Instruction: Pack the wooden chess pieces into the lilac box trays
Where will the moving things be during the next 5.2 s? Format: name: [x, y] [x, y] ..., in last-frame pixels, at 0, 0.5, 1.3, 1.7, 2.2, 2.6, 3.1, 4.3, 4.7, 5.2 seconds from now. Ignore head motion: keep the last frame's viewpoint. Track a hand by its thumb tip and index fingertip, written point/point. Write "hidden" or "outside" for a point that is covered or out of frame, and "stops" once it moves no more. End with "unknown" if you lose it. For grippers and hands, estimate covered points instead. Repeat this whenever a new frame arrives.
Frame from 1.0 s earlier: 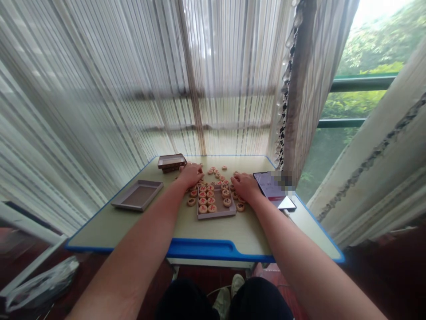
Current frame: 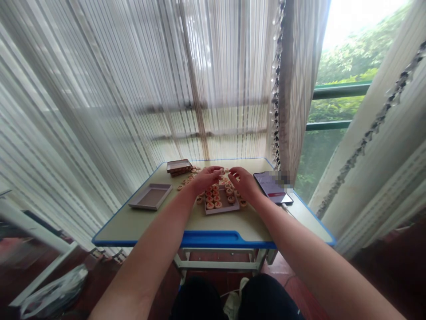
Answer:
round wooden chess piece: [222, 171] [226, 171] [226, 173] [234, 192] [233, 192] stops
left hand: [223, 171]/[224, 170] [226, 174]/[226, 168] [225, 174]/[226, 170] [205, 178]/[204, 178] [195, 176]/[193, 179] [185, 176]/[187, 177] [183, 177]/[186, 176] [175, 182]/[176, 171] [176, 180]/[177, 170] [188, 185]/[191, 180]
right hand: [231, 174]/[229, 171] [229, 171]/[227, 171] [229, 178]/[229, 172] [232, 199]/[232, 193] [230, 199]/[230, 195] [232, 202]/[227, 188] [230, 195]/[228, 187] [251, 181]/[252, 179] [247, 182]/[247, 182] [247, 183]/[245, 180]

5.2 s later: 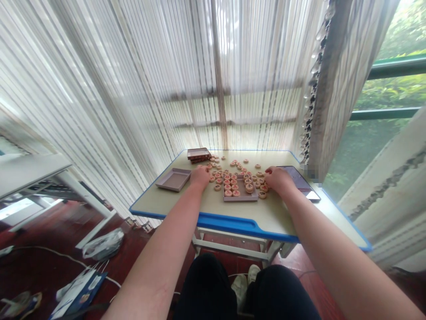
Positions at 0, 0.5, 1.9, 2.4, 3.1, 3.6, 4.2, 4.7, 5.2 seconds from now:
round wooden chess piece: hidden hidden [230, 168] [239, 171] [251, 190] [249, 188] [250, 193] stops
left hand: [207, 172]/[210, 168] [210, 167]/[209, 160] [231, 166]/[230, 164] [238, 172]/[238, 170] [222, 164]/[221, 164] [221, 164]/[220, 165] [221, 164]/[219, 165] [221, 165]/[220, 169] [220, 165]/[219, 170]
right hand: [268, 176]/[265, 173] [265, 173]/[263, 168] [246, 176]/[243, 171] [242, 176]/[240, 168] [246, 194]/[248, 192] [247, 195]/[246, 193] [251, 196]/[258, 201] [252, 197]/[248, 198] [257, 193]/[249, 193]

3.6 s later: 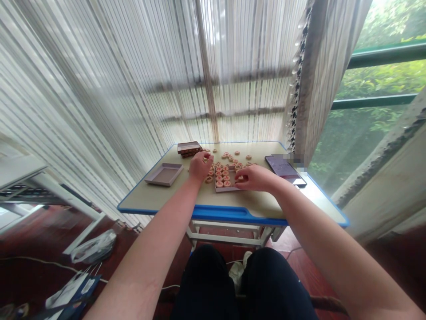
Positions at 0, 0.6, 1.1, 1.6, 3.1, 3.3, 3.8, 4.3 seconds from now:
left hand: [212, 157]/[210, 157] [211, 157]/[210, 158] [211, 158]/[210, 162] [210, 158]/[210, 162] [207, 164]/[208, 165] [205, 166]/[207, 165] [209, 167]/[212, 168] [206, 169]/[212, 169]
right hand: [237, 185]/[237, 183] [241, 185]/[248, 190] [242, 187]/[238, 188] [247, 182]/[239, 183] [255, 169]/[254, 167] [257, 164]/[255, 161] [254, 166]/[251, 162] [249, 166]/[247, 164]

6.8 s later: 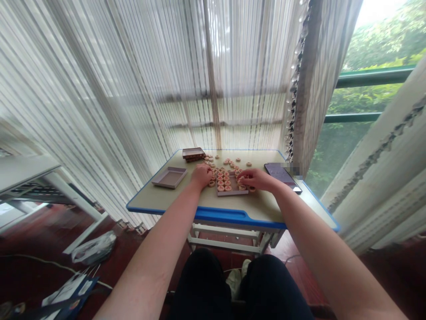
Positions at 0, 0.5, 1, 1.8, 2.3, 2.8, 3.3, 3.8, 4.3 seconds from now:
left hand: [210, 172]/[212, 173] [209, 171]/[211, 173] [209, 171]/[210, 171] [209, 171]/[212, 171] [205, 166]/[207, 165] [209, 170]/[215, 166] [217, 164]/[218, 164] stops
right hand: [240, 183]/[238, 181] [242, 188]/[239, 187] [242, 189]/[240, 188] [251, 173]/[250, 172] [255, 174]/[250, 170] [255, 173]/[249, 169] [252, 171]/[247, 167] [254, 171]/[250, 169] [256, 170]/[253, 168]

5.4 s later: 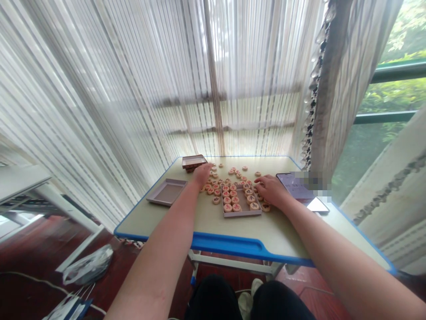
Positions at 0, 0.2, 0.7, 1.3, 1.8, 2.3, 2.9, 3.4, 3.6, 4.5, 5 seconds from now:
round wooden chess piece: hidden hidden hidden [218, 180] [233, 172] [242, 177] [244, 176] [244, 189] stops
left hand: [211, 164]/[214, 167] [220, 177]/[220, 177] [216, 175]/[222, 170] [221, 177]/[216, 178] [236, 173]/[234, 168] [242, 176]/[240, 169] [237, 169]/[236, 167] [225, 168]/[225, 171] [225, 168]/[225, 172] [224, 166]/[224, 171] [220, 170]/[220, 171]
right hand: [258, 184]/[255, 182] [257, 183]/[254, 182] [256, 183]/[254, 182] [255, 181]/[254, 182] [251, 179]/[247, 172] [246, 180]/[244, 174] [245, 182]/[243, 177] [239, 191]/[241, 188] [239, 193]/[241, 191] stops

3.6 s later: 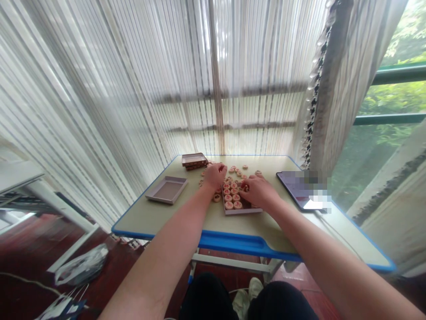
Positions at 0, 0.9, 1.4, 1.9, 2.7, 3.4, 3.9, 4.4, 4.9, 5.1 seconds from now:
round wooden chess piece: hidden hidden hidden [222, 180] [239, 170] [243, 173] [242, 185] stops
left hand: [226, 166]/[226, 170] [224, 164]/[225, 169] [220, 168]/[220, 170] [225, 178]/[222, 179] [239, 170]/[236, 170] [234, 166]/[234, 169] [233, 172]/[230, 178] [233, 173]/[229, 180] [224, 178]/[226, 175] [229, 173]/[227, 168]
right hand: [240, 191]/[242, 189] [240, 191]/[239, 189] [242, 190]/[240, 190] [242, 189]/[240, 189] [244, 176]/[242, 168] [245, 175]/[244, 171] [238, 187]/[241, 184] [241, 184]/[241, 182] [245, 181]/[244, 179] [245, 180]/[244, 178]

